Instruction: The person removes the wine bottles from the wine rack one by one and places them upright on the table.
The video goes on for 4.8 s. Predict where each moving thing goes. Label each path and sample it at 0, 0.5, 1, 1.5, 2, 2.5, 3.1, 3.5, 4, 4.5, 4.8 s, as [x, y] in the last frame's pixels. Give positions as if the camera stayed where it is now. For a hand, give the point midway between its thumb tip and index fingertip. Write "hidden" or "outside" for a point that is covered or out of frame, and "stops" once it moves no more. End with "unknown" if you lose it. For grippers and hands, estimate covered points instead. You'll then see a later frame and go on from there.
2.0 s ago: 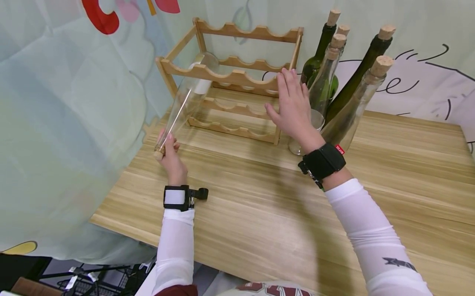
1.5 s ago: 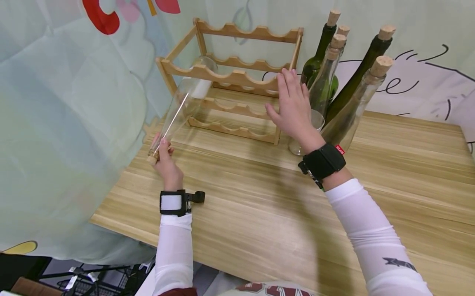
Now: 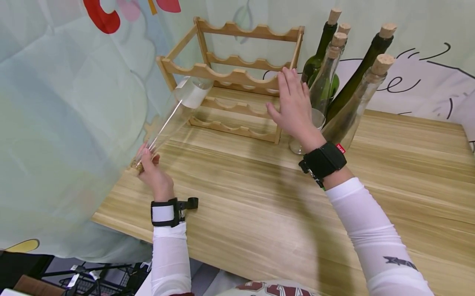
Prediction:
clear corked glass bottle with small white label: [172, 116] [169, 120] [165, 123] [161, 125] [159, 125] [158, 126] [154, 126] [156, 137] [170, 137] [182, 142] [196, 148]
left hand: [140, 146] [133, 150] [125, 153] [120, 154] [118, 158] [116, 157] [114, 158] [118, 161] [119, 161] [125, 161] [135, 160]

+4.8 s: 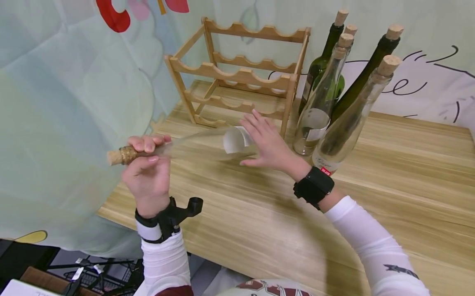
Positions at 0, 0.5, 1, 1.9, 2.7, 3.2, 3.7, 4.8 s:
clear corked glass bottle with small white label: [202, 146] [217, 154] [232, 154] [271, 158] [288, 158] [306, 162] [308, 158] [314, 136]
left hand: [143, 155] [166, 151] [194, 137] [255, 128] [291, 116] [317, 131] [320, 129] [325, 108]
right hand: [233, 142] [239, 160] [252, 167] [274, 180] [280, 182] [285, 183] [286, 178] [293, 160]

